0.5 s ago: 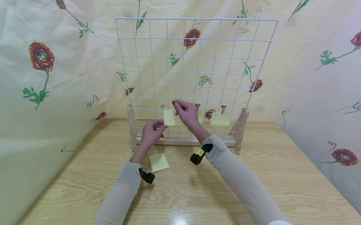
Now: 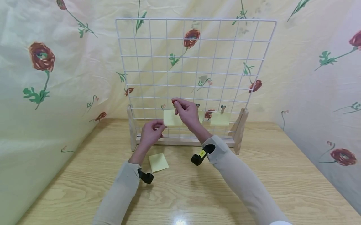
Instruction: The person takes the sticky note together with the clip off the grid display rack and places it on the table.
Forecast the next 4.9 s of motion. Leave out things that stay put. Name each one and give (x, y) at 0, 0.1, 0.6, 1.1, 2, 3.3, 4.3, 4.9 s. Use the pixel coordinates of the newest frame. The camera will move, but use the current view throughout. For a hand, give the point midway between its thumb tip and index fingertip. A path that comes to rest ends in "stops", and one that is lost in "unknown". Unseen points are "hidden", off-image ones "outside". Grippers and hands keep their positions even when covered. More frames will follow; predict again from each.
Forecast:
yellow sticky note: (172, 117) (172, 118) (173, 118) (174, 121) (181, 130) (189, 142) (192, 151) (193, 156)
clip with red heart: (174, 103) (174, 103) (176, 103) (177, 103) (183, 108) (194, 119) (203, 124) (209, 130)
left hand: (171, 125) (171, 125) (171, 125) (172, 128) (178, 136) (184, 146) (187, 154) (187, 156)
right hand: (179, 101) (179, 101) (181, 100) (182, 101) (188, 106) (200, 116) (209, 122) (214, 127)

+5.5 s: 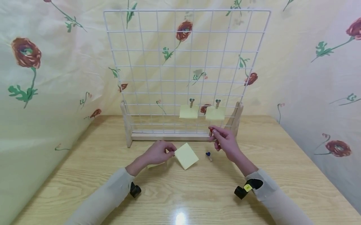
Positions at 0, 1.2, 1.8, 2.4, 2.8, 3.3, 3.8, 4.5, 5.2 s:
clip with red heart: (212, 132) (214, 144) (214, 152) stops
left hand: (181, 153) (181, 151) (179, 150) (180, 151) (178, 151) (178, 149) (180, 146) (183, 142) (183, 135)
right hand: (217, 129) (219, 143) (219, 151) (220, 152) (221, 152) (220, 150) (219, 145) (213, 138) (205, 130)

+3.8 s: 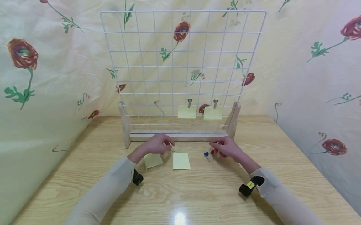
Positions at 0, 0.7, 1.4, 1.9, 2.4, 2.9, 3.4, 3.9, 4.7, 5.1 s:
left hand: (178, 146) (181, 142) (182, 135) (183, 133) (183, 127) (182, 123) (183, 120) (183, 117) stops
right hand: (217, 145) (211, 138) (203, 130) (202, 122) (199, 115) (198, 109) (198, 106) (196, 104) (194, 100) (194, 99)

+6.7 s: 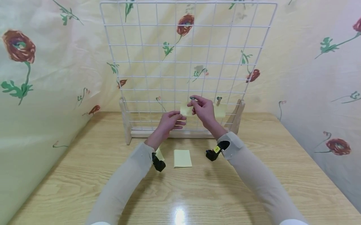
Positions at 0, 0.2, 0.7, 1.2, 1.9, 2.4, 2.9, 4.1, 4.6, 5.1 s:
yellow sticky note: (186, 111) (186, 111) (187, 111) (186, 111) (186, 110) (185, 112) (183, 116) (172, 120) (167, 124) (159, 126)
clip with gray-green heart: (192, 100) (193, 100) (193, 100) (192, 97) (193, 98) (193, 99) (194, 101) (199, 108) (203, 112) (207, 116)
left hand: (188, 113) (188, 113) (188, 114) (187, 114) (185, 115) (183, 117) (180, 120) (168, 125) (162, 127) (155, 129)
right hand: (196, 99) (196, 99) (197, 98) (196, 97) (197, 96) (197, 98) (198, 101) (204, 107) (208, 112) (211, 116)

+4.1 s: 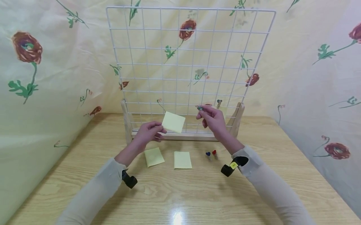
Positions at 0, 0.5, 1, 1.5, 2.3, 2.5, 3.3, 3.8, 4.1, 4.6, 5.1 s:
yellow sticky note: (173, 122) (168, 125) (160, 127) (151, 130) (143, 135) (142, 137) (136, 152) (133, 155) (132, 156) (131, 158) (131, 159)
clip with gray-green heart: (200, 110) (203, 114) (207, 118) (211, 123) (215, 129) (216, 130) (218, 138) (220, 143) (220, 145) (222, 149) (224, 152)
left hand: (169, 126) (163, 129) (156, 130) (145, 132) (138, 135) (137, 136) (135, 145) (134, 148) stops
right hand: (205, 110) (208, 114) (212, 118) (216, 123) (220, 129) (221, 130) (224, 137) (226, 143) (226, 145) (229, 148) (229, 150)

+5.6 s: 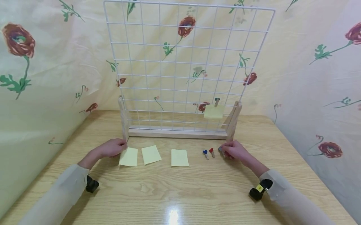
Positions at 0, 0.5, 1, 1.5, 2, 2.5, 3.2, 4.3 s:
left hand: (131, 148) (133, 149) (133, 148) (132, 148) (135, 144) (139, 143) (149, 141) (169, 137)
right hand: (227, 149) (227, 149) (226, 149) (226, 147) (226, 144) (227, 140) (226, 135) (226, 127)

